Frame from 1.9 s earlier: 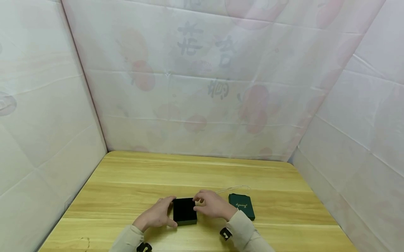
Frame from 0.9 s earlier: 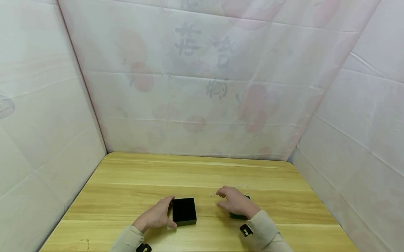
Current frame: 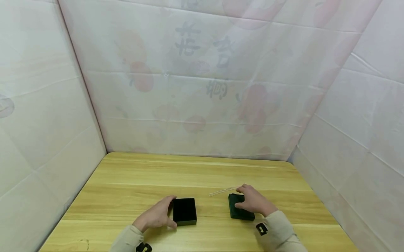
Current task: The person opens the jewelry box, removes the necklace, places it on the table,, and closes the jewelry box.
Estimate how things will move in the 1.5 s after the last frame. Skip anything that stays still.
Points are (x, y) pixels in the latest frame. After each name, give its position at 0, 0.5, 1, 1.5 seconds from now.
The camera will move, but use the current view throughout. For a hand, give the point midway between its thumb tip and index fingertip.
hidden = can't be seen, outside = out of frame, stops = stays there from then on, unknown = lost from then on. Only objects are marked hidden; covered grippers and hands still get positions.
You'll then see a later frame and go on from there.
right hand: (242, 199) (246, 203) (248, 207) (250, 209)

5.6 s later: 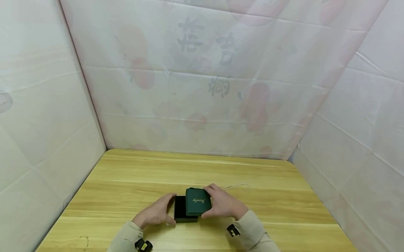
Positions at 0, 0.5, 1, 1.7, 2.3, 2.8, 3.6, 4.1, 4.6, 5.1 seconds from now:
green jewelry box lid with gold lettering: (198, 201) (195, 203) (193, 204) (190, 205) (187, 205) stops

